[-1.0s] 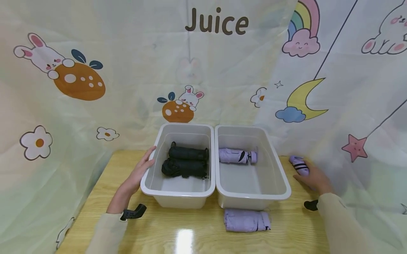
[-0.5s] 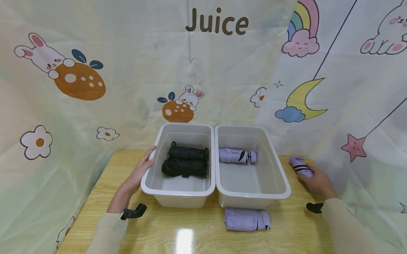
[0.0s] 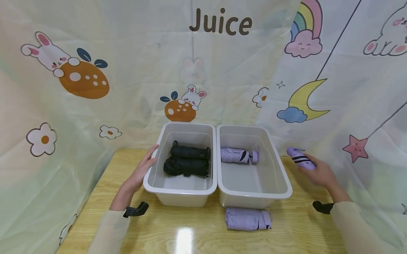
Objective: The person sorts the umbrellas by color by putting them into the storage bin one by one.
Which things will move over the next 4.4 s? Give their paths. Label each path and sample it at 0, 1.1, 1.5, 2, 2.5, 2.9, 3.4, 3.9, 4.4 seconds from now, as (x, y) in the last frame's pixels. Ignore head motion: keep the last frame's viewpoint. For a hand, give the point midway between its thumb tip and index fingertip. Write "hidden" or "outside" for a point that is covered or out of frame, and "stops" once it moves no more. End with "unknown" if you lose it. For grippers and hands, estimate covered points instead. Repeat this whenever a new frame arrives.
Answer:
purple folded umbrella with black stripes: (302, 160) (256, 139) (255, 139) (239, 149) (239, 156) (239, 159) (239, 160) (241, 168) (241, 168)
right hand: (304, 161) (258, 142) (256, 142) (241, 149) (240, 155) (238, 160) (239, 163) (239, 154) (248, 145)

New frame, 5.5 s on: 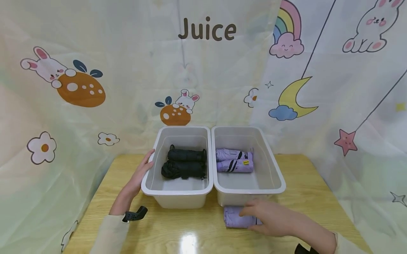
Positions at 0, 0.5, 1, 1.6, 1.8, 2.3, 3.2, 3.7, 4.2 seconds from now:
lavender folded umbrella: (246, 217) (245, 217) (244, 227) (243, 229) (244, 228) (251, 190) (241, 145) (239, 145) (237, 149)
right hand: (246, 226) (242, 221) (232, 231) (233, 232) (235, 231) (244, 195) (235, 148) (233, 147) (229, 150)

